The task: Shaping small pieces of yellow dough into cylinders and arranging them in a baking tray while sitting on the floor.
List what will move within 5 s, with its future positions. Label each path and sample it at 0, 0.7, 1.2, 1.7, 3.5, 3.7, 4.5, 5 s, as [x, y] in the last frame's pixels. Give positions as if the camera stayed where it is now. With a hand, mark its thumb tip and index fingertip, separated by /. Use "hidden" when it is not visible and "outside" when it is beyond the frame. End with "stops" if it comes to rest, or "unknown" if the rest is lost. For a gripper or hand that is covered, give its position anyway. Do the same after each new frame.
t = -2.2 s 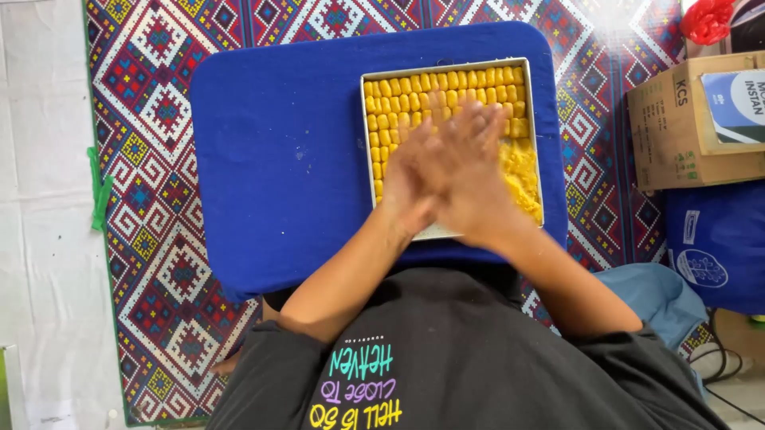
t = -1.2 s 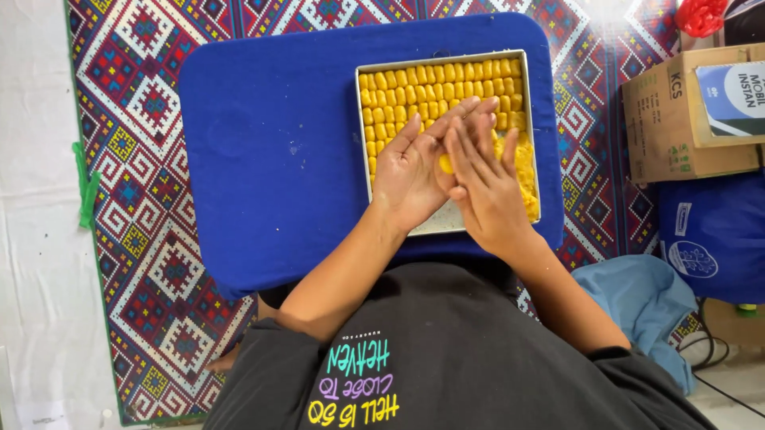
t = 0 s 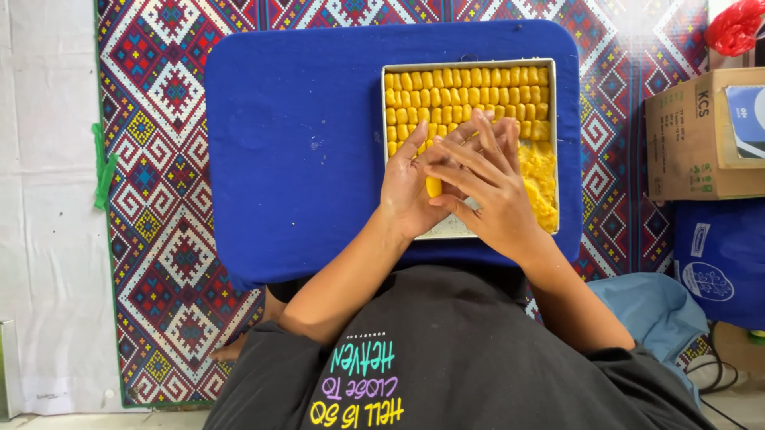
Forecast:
left hand: [422, 116]/[482, 112] [348, 142]/[368, 116] [347, 146]/[363, 123] [349, 147]/[364, 126] [452, 147]/[496, 132] [468, 125]/[511, 112] [474, 118]/[533, 122] [452, 117]/[503, 105]
right hand: [428, 195]/[425, 167] [445, 204]/[443, 182] [418, 207]/[418, 191] [454, 198]/[450, 187] [435, 157]/[439, 117] [445, 155]/[439, 113] [418, 230]/[417, 168] [464, 200]/[459, 144]

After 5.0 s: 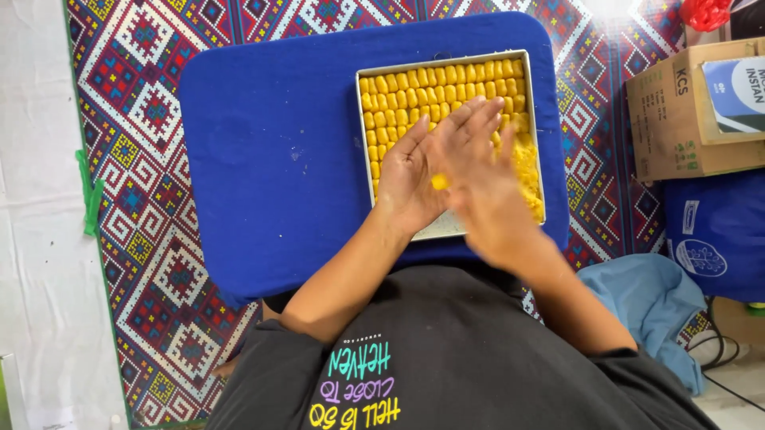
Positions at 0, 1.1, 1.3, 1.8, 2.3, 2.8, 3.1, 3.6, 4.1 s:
small yellow dough piece: [440, 182] [421, 194] [421, 196] [422, 192] [403, 213] [398, 218] stops
small yellow dough piece: hidden hidden hidden hidden hidden hidden hidden [515, 205] [519, 177]
left hand: [427, 121]/[477, 106] [422, 123]/[473, 101] [424, 121]/[479, 104] [421, 124]/[470, 125] [309, 137]/[328, 108] [325, 144]/[338, 120] [332, 147]/[343, 125] [338, 150]/[349, 129] [351, 152]/[364, 130]
right hand: [444, 205]/[435, 149] [452, 225]/[447, 180] [445, 226]/[432, 185] [422, 202]/[414, 178] [402, 224]/[403, 204] [418, 222]/[417, 201] [505, 214]/[508, 190] [513, 208]/[512, 198] [513, 183]/[511, 178]

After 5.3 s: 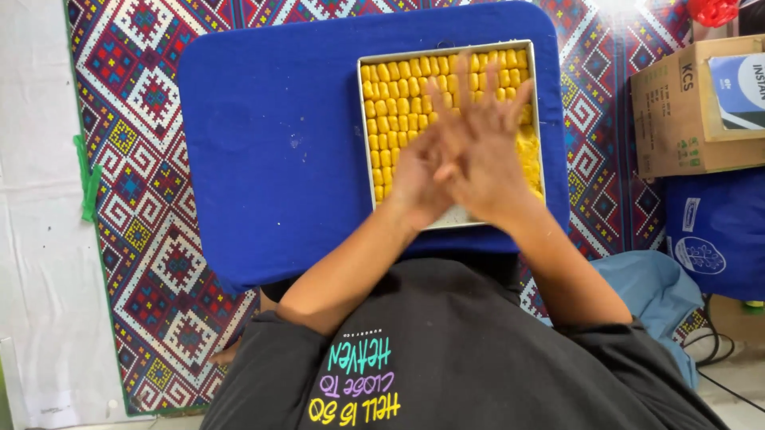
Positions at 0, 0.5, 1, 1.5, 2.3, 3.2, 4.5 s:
small yellow dough piece: hidden hidden hidden hidden [441, 187] [405, 219] [400, 226]
left hand: [438, 136]/[476, 120] [454, 132]/[510, 140] [439, 126]/[489, 110] [450, 138]/[504, 129] [429, 130]/[473, 126] [313, 121]/[339, 86] [333, 133]/[352, 102]
right hand: [420, 166]/[419, 106] [379, 251]/[363, 176] [439, 206]/[406, 118] [412, 201]/[405, 121] [455, 179]/[443, 130] [410, 230]/[409, 215] [528, 208]/[528, 192]

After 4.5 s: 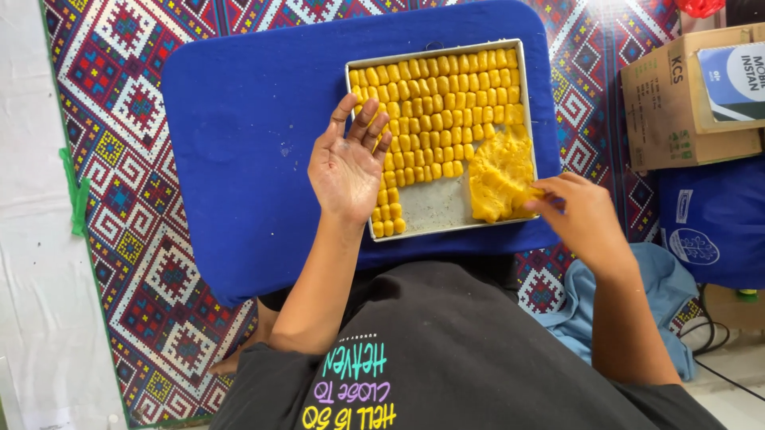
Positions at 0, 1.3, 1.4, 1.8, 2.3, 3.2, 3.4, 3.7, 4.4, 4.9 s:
small yellow dough piece: [534, 195] [485, 167] [486, 168] [485, 170] [480, 169] [468, 188] [463, 190] [457, 190] [446, 180] [438, 171]
left hand: [330, 128]/[351, 97] [487, 170]/[489, 152] [487, 170]/[488, 154] [488, 176]/[484, 161] [488, 175]/[480, 160] [485, 196]/[477, 175] [479, 200]/[472, 178] [473, 198]/[467, 177] [456, 184]/[457, 166] [442, 171]/[448, 155]
right hand: [530, 205]/[530, 189] [493, 183]/[515, 136] [491, 182]/[519, 132] [492, 180]/[520, 139] [493, 172]/[521, 140] [484, 190]/[498, 154] [480, 193]/[492, 157] [474, 194]/[484, 159] [488, 185]/[481, 173] [476, 216]/[484, 196]

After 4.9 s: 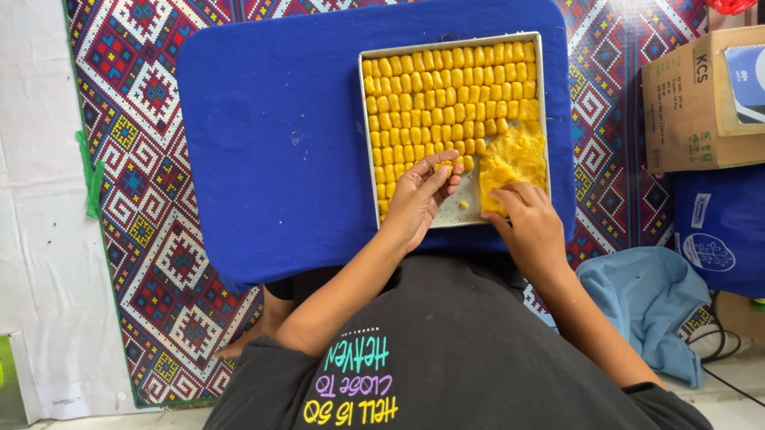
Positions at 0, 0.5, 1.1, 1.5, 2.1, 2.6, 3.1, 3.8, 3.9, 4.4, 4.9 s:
small yellow dough piece: [445, 166] [463, 170] [474, 170] [473, 170] [482, 158] [476, 156] [466, 152] [435, 174] [430, 178] hidden hidden
left hand: [449, 167]/[455, 150] [450, 169]/[467, 150] [468, 173]/[474, 157] [458, 167]/[469, 153] [446, 168]/[471, 152] [443, 164]/[466, 148] [431, 162]/[455, 141] [433, 135]/[479, 120] [429, 132]/[473, 118] [433, 159]/[454, 80] [427, 98]/[476, 88]
right hand: [483, 213]/[491, 192] [535, 171]/[522, 154] [475, 181]/[482, 163] [526, 159]/[518, 145] [479, 172]/[476, 163] [495, 168]/[491, 158] [520, 174]/[518, 152] [431, 194]/[416, 171] [434, 185]/[424, 152] [382, 224]/[377, 167] [390, 238]/[378, 140]

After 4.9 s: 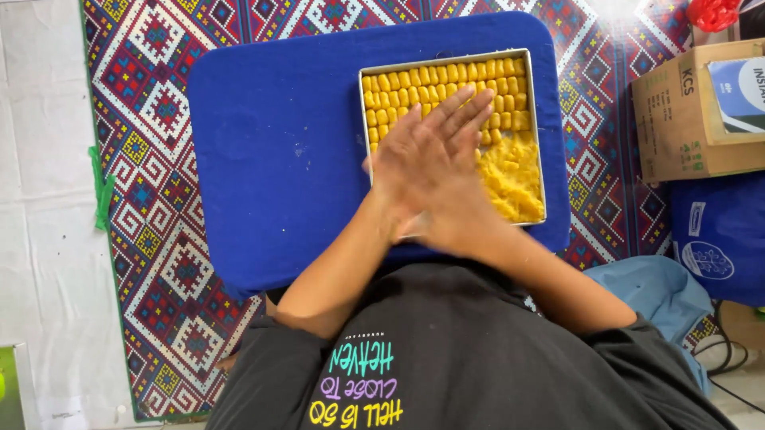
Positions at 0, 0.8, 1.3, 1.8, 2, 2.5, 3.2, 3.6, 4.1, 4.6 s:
small yellow dough piece: hidden [436, 178] [436, 178] hidden hidden hidden [439, 170] [418, 187] [425, 185] [412, 197]
left hand: [420, 114]/[466, 104] [449, 137]/[472, 112] [416, 130]/[462, 113] [444, 140]/[492, 126] [430, 133]/[476, 121] [433, 129]/[474, 121] [419, 131]/[471, 112] [420, 127]/[473, 110] [395, 125]/[445, 121] [330, 134]/[355, 110]
right hand: [387, 246]/[374, 153] [441, 180]/[446, 163] [512, 148]/[508, 127] [365, 240]/[361, 169] [394, 205]/[393, 128] [408, 217]/[390, 161] [436, 213]/[429, 164] [423, 245]/[406, 193] [422, 196]/[417, 168] [411, 201]/[410, 188]

